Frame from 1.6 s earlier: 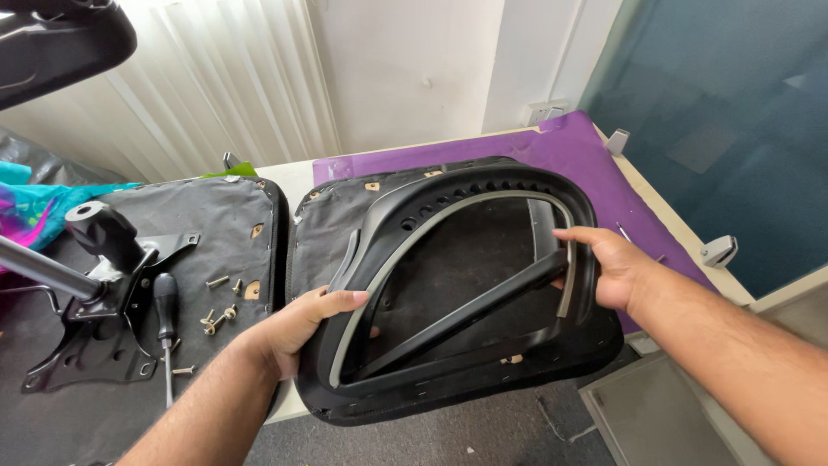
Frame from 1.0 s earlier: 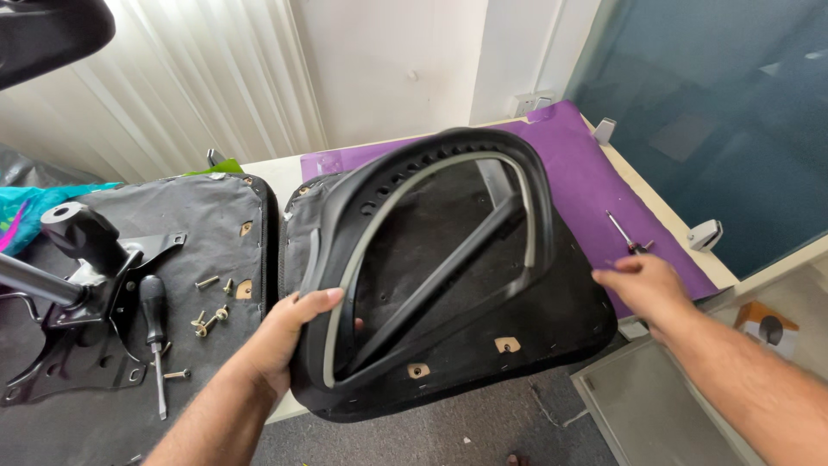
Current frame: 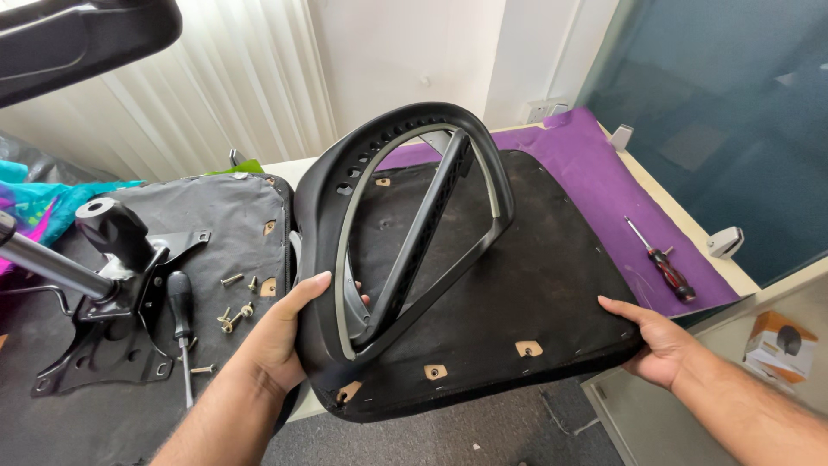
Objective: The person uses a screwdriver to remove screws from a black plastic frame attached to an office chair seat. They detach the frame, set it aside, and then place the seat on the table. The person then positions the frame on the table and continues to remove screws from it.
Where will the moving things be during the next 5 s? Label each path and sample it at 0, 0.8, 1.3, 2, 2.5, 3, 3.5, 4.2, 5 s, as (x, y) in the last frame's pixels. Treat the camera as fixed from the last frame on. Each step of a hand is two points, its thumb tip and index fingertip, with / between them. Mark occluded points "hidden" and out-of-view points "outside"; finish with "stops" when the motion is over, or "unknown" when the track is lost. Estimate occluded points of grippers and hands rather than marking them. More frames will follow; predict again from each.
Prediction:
black plastic armrest frame: (347, 175) (319, 153) (314, 141) (322, 179) (332, 192) (332, 195) (335, 204) (355, 217) (358, 240)
black plastic armrest frame: (414, 246) (402, 224) (392, 203) (394, 233) (406, 245) (408, 248) (407, 260) (423, 271) (328, 238)
black padded chair cushion: (468, 282) (499, 253) (569, 167) (609, 152) (599, 160) (584, 164) stops
red and black screwdriver: (661, 263) (661, 263) (661, 263) (661, 263) (676, 274) (687, 283) (697, 291) (777, 310) (523, 310)
left hand: (324, 276)/(356, 288) (305, 268)/(347, 275) (301, 251)/(344, 260) (309, 287)/(347, 295) (323, 297)/(357, 303) (324, 301)/(359, 307) (323, 310)/(356, 317) (347, 315)/(373, 324) (374, 329)/(354, 319)
right hand: (605, 299)/(593, 306) (643, 282)/(628, 276) (687, 227)/(680, 221) (690, 216)/(680, 244) (675, 227)/(684, 242) (694, 275)/(711, 261) (679, 300)/(692, 310) (770, 297)/(777, 305) (555, 302)/(542, 293)

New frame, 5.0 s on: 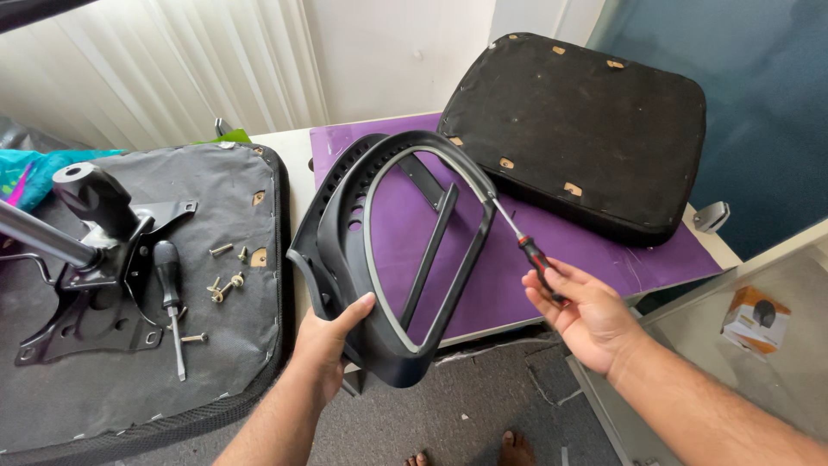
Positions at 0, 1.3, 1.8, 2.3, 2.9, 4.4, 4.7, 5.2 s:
black plastic armrest frame: (353, 207) (360, 231) (402, 144) (547, 26) (566, 68) (525, 54) stops
black plastic armrest frame: (323, 205) (325, 221) (324, 213) (326, 212) (325, 216) (377, 213) (403, 208) (408, 199)
red and black screwdriver: (533, 254) (533, 240) (582, 137) (574, 72) (544, 163) (499, 281) (499, 296) (486, 287)
left hand: (370, 295)/(349, 288) (346, 300)/(355, 303) (349, 303)/(353, 303) (356, 311)/(352, 304) (348, 320)/(344, 314) (333, 310)/(330, 316) (344, 282)/(340, 280) (343, 268)/(337, 245)
right hand: (550, 271)/(537, 263) (501, 278)/(511, 266) (534, 183)/(556, 162) (579, 109)/(591, 76) (578, 163)/(561, 157) (499, 301)/(501, 286) (501, 312)/(504, 295) (486, 302)/(497, 293)

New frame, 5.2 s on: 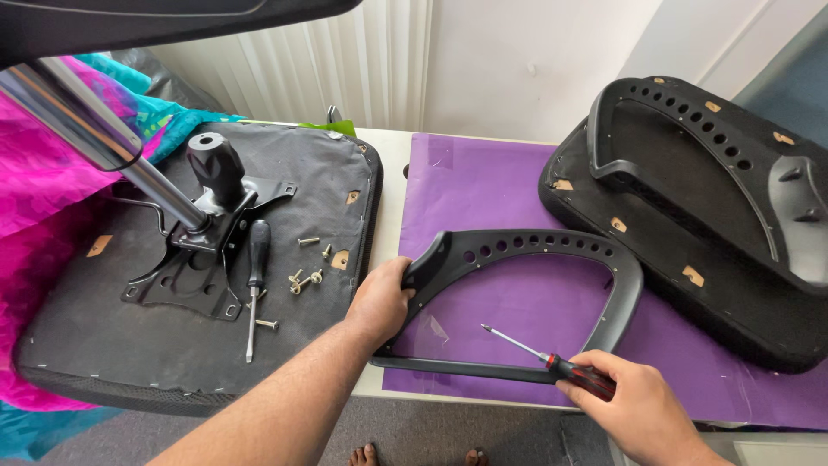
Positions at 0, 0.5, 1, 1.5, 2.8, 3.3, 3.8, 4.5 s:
red and black screwdriver: (563, 368) (555, 347) (515, 332) (481, 321) (475, 317) (466, 320) (468, 330) (469, 323)
black-handled flat screwdriver: (256, 277) (256, 277) (256, 277) (253, 283) outside outside outside outside
left hand: (411, 293)/(411, 266) (348, 277)/(340, 254) (232, 296)/(213, 298) (267, 307)/(255, 317) (55, 369)/(60, 379) outside outside outside
right hand: (559, 385)/(571, 376) (549, 361)/(562, 361) (507, 346)/(520, 350) (473, 334)/(491, 342) (466, 329)/(493, 329) (457, 333)/(486, 340) (455, 344)/(486, 349) (454, 338)/(483, 344)

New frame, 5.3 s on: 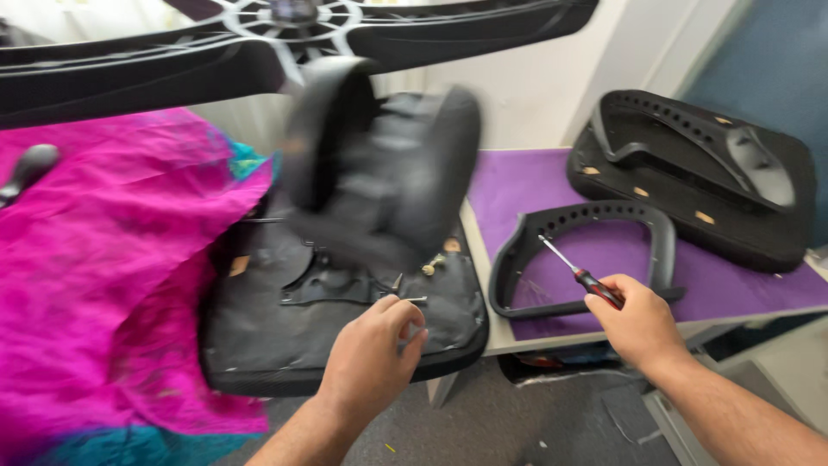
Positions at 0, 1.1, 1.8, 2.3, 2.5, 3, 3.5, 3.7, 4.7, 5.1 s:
black plastic armrest frame: (573, 214) (562, 220) (547, 240) (552, 240) (543, 248) stops
red and black screwdriver: (589, 282) (688, 298) (670, 302) (675, 307) (664, 314) (652, 296) (648, 295) (643, 290) (660, 287) (657, 301)
left hand: (422, 334)/(414, 325) (517, 290)/(502, 246) (487, 280)/(479, 286) (496, 268)/(479, 288) (502, 265)/(476, 289) (496, 260)/(479, 283) stops
right hand: (591, 297)/(599, 292) (694, 297)/(701, 296) (668, 301)/(674, 298) (676, 306)/(684, 305) (677, 304)/(684, 312) (659, 297)/(645, 291) (657, 297)/(657, 296) (647, 295)/(641, 292) (658, 293)/(667, 285) (668, 281)/(692, 301)

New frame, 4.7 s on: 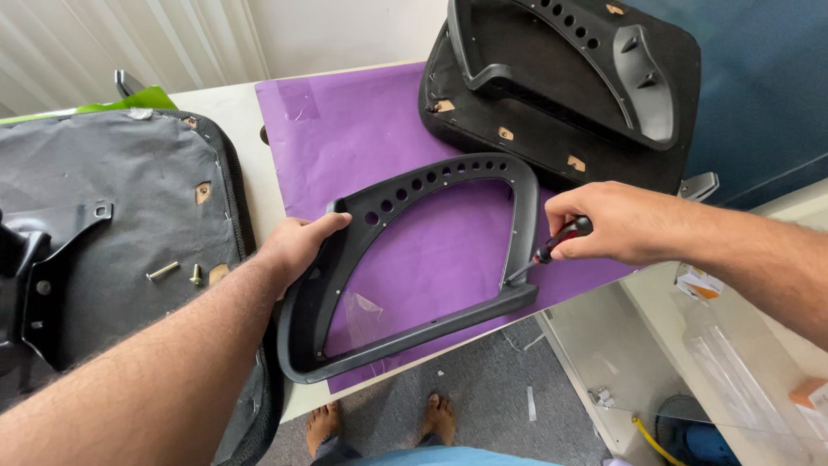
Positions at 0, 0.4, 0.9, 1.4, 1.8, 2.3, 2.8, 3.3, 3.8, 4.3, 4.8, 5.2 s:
red and black screwdriver: (550, 249) (547, 259) (550, 253) (551, 258) (543, 257) (544, 252) (542, 253) stops
right hand: (546, 259)/(560, 242) (561, 234)/(587, 253) (548, 262)/(556, 245) (548, 254)/(581, 255) (542, 269)/(544, 248) (545, 266)/(555, 239) (543, 256)/(554, 239) (543, 234)/(566, 238) (540, 225)/(569, 238) (524, 273)/(523, 251) (540, 249)/(534, 238) (533, 256)/(545, 242)

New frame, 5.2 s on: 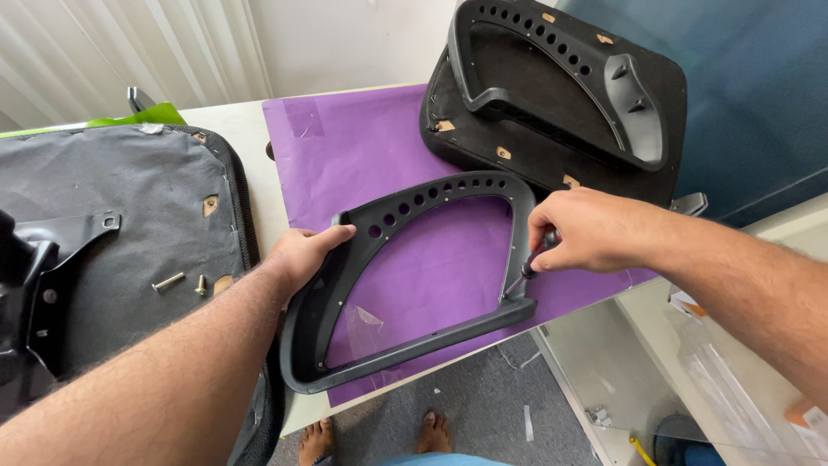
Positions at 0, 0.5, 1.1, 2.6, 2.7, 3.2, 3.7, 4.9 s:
red and black screwdriver: (533, 265) (532, 264) (555, 258) (590, 271) (590, 274) (570, 268) stops
left hand: (349, 232)/(335, 251) (349, 233)/(335, 252) (367, 225)/(342, 216) (528, 274)/(519, 275) (530, 270)/(519, 272) (525, 262)/(510, 261) (521, 272)/(497, 294) (526, 271)/(506, 289)
right hand: (531, 270)/(542, 256) (537, 253)/(549, 244) (559, 254)/(561, 246) (600, 273)/(602, 268) (604, 277)/(602, 267) (585, 273)/(585, 262) (593, 274)/(587, 265) (571, 263)/(576, 250)

